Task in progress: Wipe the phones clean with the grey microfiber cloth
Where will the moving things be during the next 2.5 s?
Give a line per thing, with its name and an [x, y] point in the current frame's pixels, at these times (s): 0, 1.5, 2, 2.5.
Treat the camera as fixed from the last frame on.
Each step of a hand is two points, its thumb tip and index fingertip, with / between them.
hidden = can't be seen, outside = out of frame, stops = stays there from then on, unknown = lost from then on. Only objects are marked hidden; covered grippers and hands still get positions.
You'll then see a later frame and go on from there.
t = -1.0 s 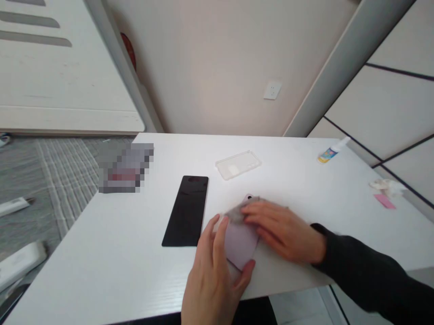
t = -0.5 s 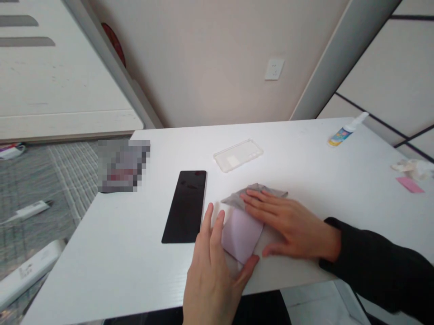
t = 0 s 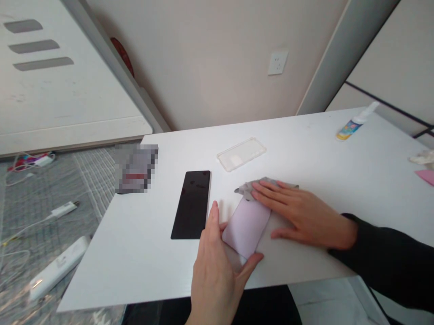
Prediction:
grey microfiber cloth: [263, 188] [242, 234] [247, 225] [253, 215]
right hand: [263, 266]/[246, 214] [261, 281]/[236, 237] unknown

